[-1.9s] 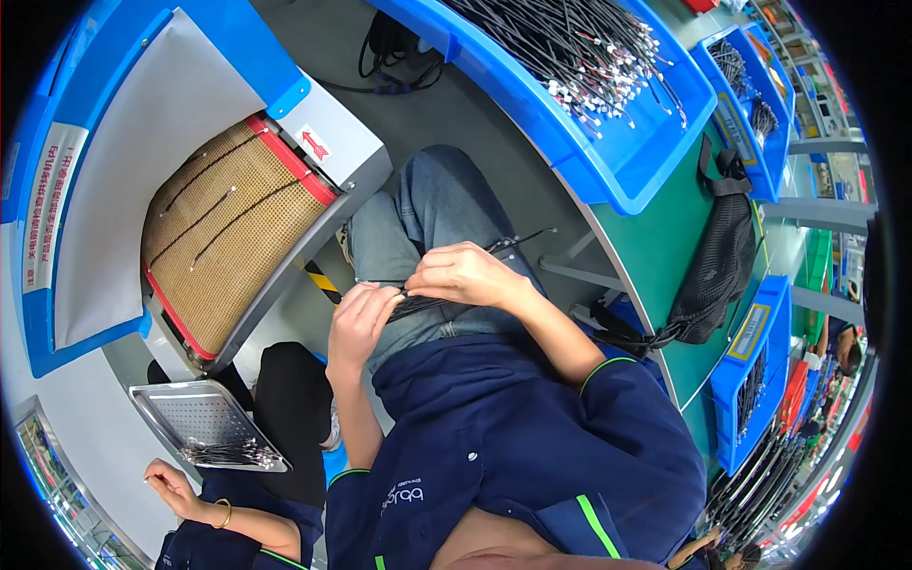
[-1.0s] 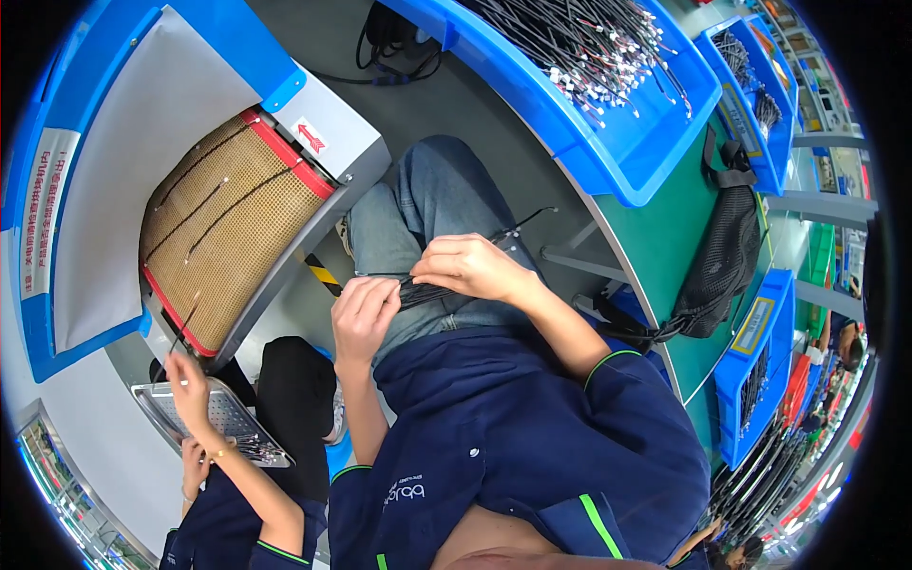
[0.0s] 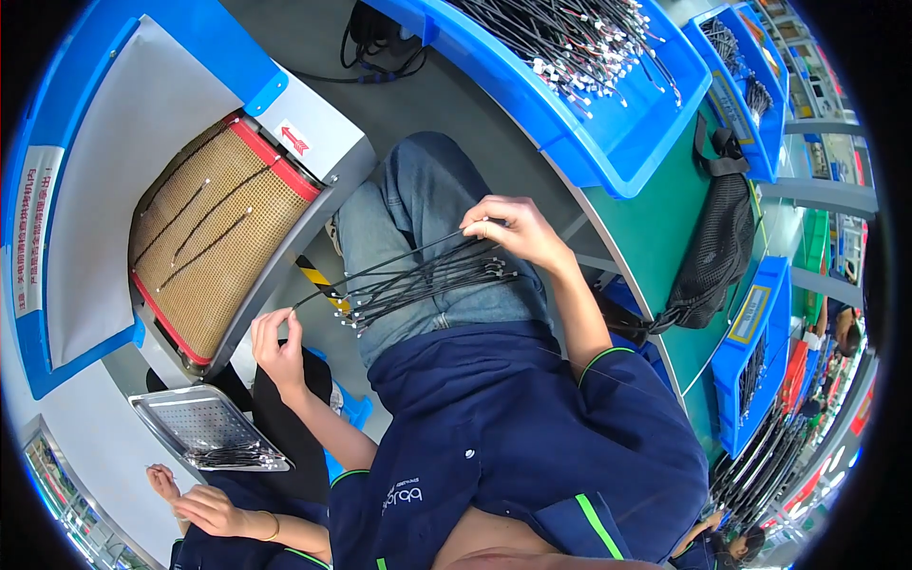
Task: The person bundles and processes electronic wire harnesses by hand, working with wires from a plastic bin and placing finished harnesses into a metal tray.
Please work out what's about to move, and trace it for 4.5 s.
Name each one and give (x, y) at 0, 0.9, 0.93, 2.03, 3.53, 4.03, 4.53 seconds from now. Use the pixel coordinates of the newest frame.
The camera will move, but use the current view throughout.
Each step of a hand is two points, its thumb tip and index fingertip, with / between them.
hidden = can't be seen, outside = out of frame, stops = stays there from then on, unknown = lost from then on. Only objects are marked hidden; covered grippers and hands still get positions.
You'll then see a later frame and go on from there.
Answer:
black wire harness with white connectors: (388, 261) (382, 268) (381, 268) (366, 275) (386, 272) (390, 269) hidden
left hand: (292, 313)/(286, 310) (288, 322)/(283, 320) (288, 323)/(283, 320) (275, 320)/(269, 318) (314, 291)/(311, 274) (344, 296)/(344, 288) (360, 284)/(345, 260)
right hand: (467, 230)/(466, 223) (462, 240)/(463, 229) (462, 241)/(463, 230) (453, 247)/(453, 241) (411, 265)/(410, 259) (418, 246)/(422, 240) (435, 250)/(436, 242)

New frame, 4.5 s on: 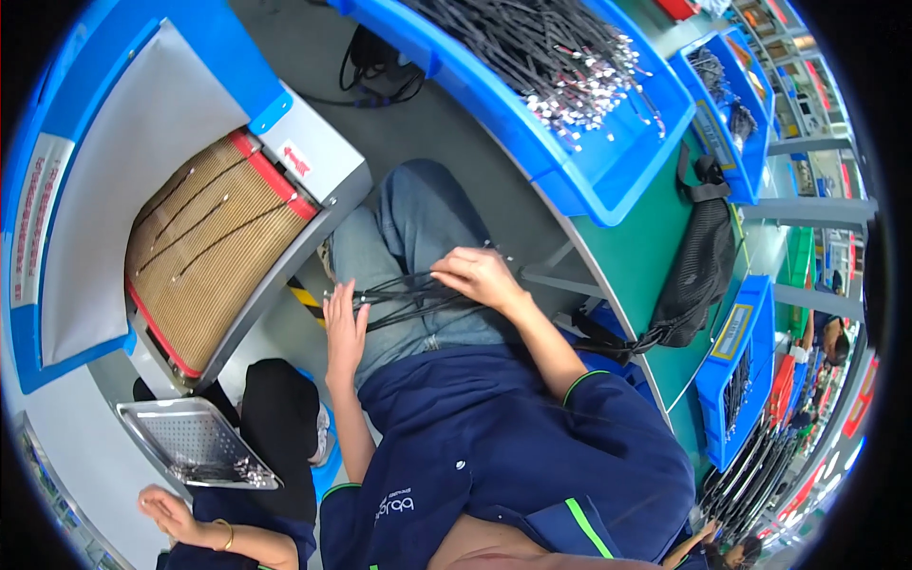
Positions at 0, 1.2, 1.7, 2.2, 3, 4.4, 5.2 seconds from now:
black wire harness with white connectors: hidden hidden hidden (523, 339) (387, 256) (468, 291) (464, 298)
bundle of black wire harnesses: (419, 295) (447, 316) (470, 355) (443, 320) (412, 303) stops
left hand: (366, 304)/(352, 281) (430, 357)/(409, 328) (477, 422)/(451, 378) (431, 364)/(434, 350) (321, 298)/(307, 279) (389, 316)/(389, 308) (399, 316)/(396, 309)
right hand: (438, 275)/(439, 268) (511, 293)/(510, 282) (578, 436)/(577, 424) (575, 289)/(576, 273) (445, 253)/(448, 243) (422, 315)/(416, 307) (418, 312)/(412, 303)

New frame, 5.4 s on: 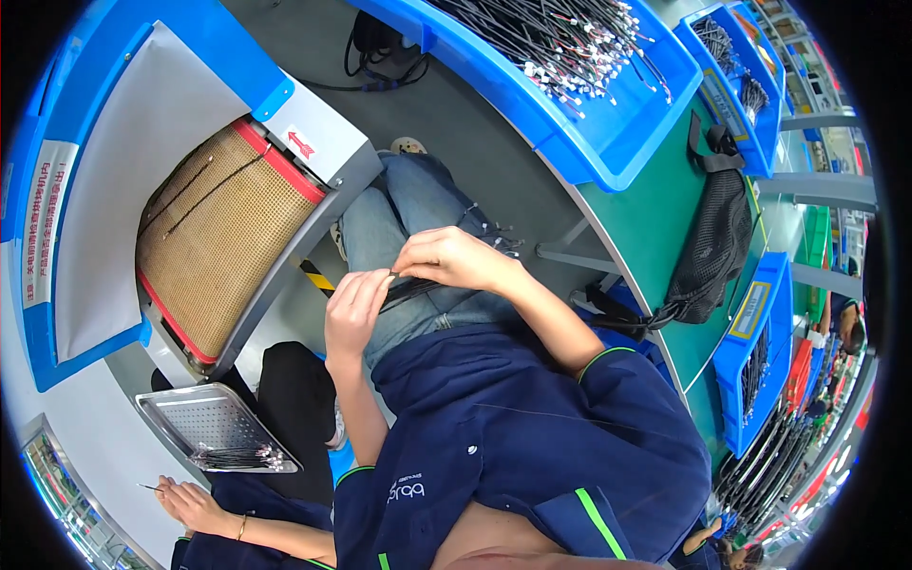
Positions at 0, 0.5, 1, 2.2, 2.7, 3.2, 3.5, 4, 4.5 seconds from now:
black wire harness with white connectors: (456, 256) (461, 247) (387, 237) (378, 247) (362, 257) (315, 271) (300, 278) stops
left hand: (387, 277)/(383, 270) (379, 278)/(378, 272) (314, 289)/(309, 284) unknown
right hand: (406, 276)/(401, 268) (404, 271)/(405, 261) (448, 223)/(451, 214) (465, 220)/(465, 211) (444, 232)/(442, 225) (337, 273)/(333, 269) (313, 290)/(308, 287) (307, 297)/(303, 295) (306, 300)/(302, 298)

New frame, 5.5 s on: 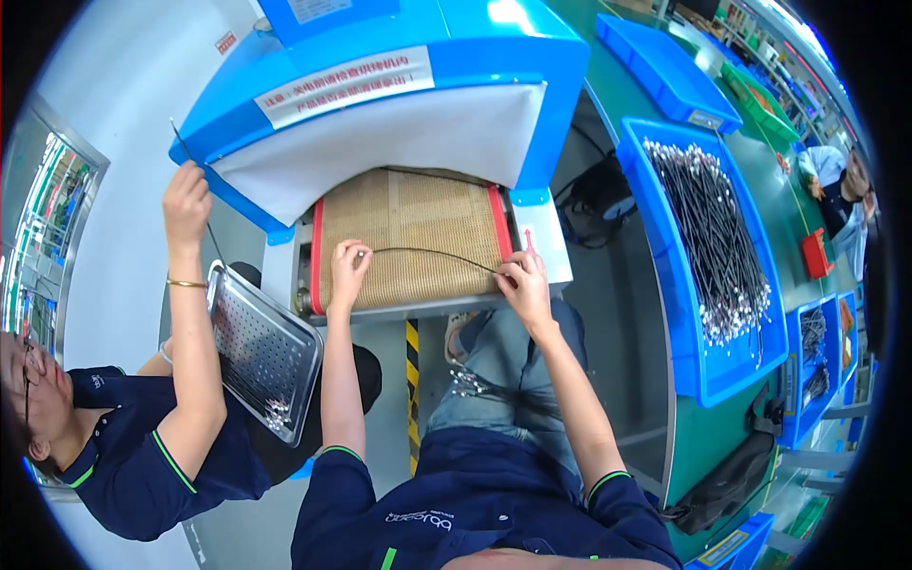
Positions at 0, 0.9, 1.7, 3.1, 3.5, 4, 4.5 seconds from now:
black wire harness with white connectors: (435, 252) (431, 219) stops
black wire harness with white connectors: (200, 199) (200, 199) (148, 337) (550, 385) (559, 378) (573, 374) (548, 351)
left hand: (370, 253)/(367, 250) (136, 317)/(124, 303) (131, 347)/(120, 337) (561, 374)/(563, 363) (557, 371)/(558, 356) (554, 372)/(557, 357) (529, 351)/(532, 345)
right hand: (500, 275)/(504, 270) (556, 395)/(554, 390) (518, 412)/(516, 406) (570, 381)/(574, 368) (566, 378)/(570, 363) (565, 379)/(570, 364) (562, 372)/(564, 351)

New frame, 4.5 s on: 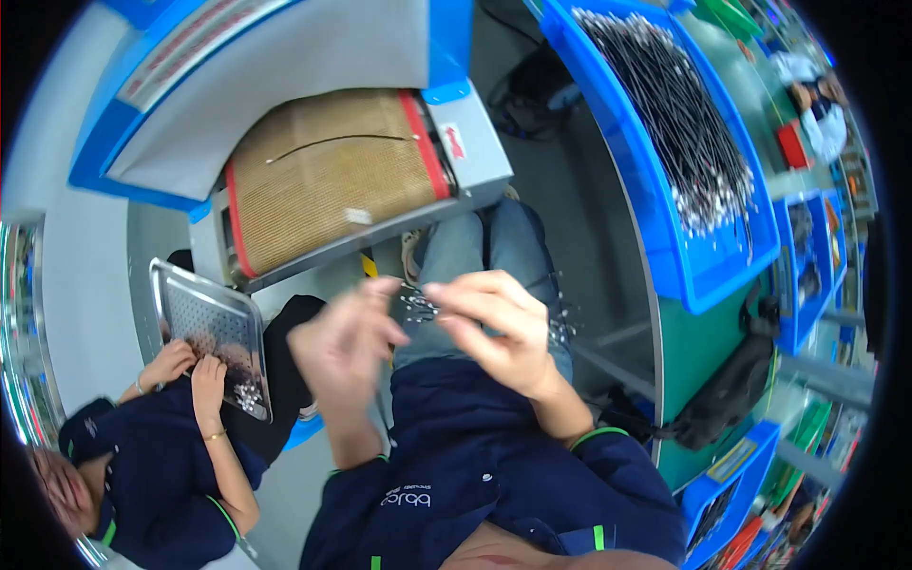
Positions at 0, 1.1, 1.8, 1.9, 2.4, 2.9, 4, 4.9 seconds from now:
black wire harness with white connectors: (356, 302) (135, 225) stops
left hand: (374, 291)/(388, 278) (532, 320)/(523, 275) (661, 319)/(653, 320) (667, 317)/(660, 306) (619, 286)/(612, 258) (494, 233)/(490, 221) (479, 274)/(480, 268) (506, 274)/(506, 264)
right hand: (447, 318)/(434, 285) (569, 294)/(515, 262) (654, 308)/(626, 291) (675, 305)/(644, 284) (627, 284)/(612, 261) (571, 268)/(539, 252) (532, 279)/(532, 273) (534, 276)/(530, 266)

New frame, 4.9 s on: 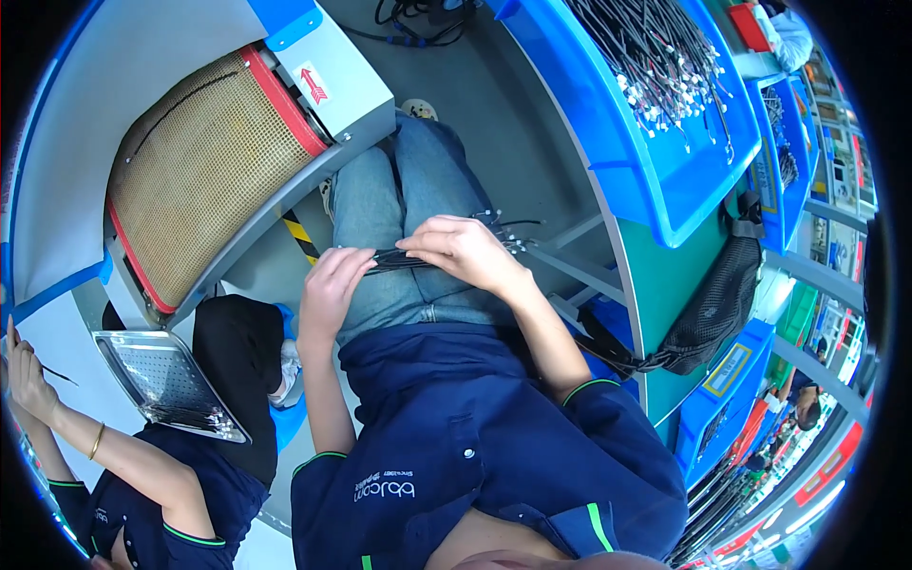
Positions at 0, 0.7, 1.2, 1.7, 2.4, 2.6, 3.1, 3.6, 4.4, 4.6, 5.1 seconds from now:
black wire harness with white connectors: (449, 239) (477, 245) (480, 244) (430, 234) (421, 259) (417, 261) (312, 228) (172, 167) (235, 152) stops
left hand: (373, 264)/(368, 249) (388, 272)/(387, 257) (386, 276)/(386, 266) (314, 286)/(310, 281) (301, 309)/(298, 304) (296, 311)/(292, 306) (192, 272)/(189, 269) (111, 219)/(109, 218) (335, 265)/(333, 246) (363, 294)/(360, 272) (372, 301)/(371, 288)
right hand: (413, 257)/(403, 244) (405, 271)/(408, 260) (415, 267)/(417, 257) (516, 224)/(517, 213) (531, 251)/(531, 241) (530, 260)/(533, 249) (407, 234)/(413, 223) (224, 153)/(226, 136) (451, 256)/(454, 249) (460, 256)/(459, 251) (481, 260)/(473, 251)

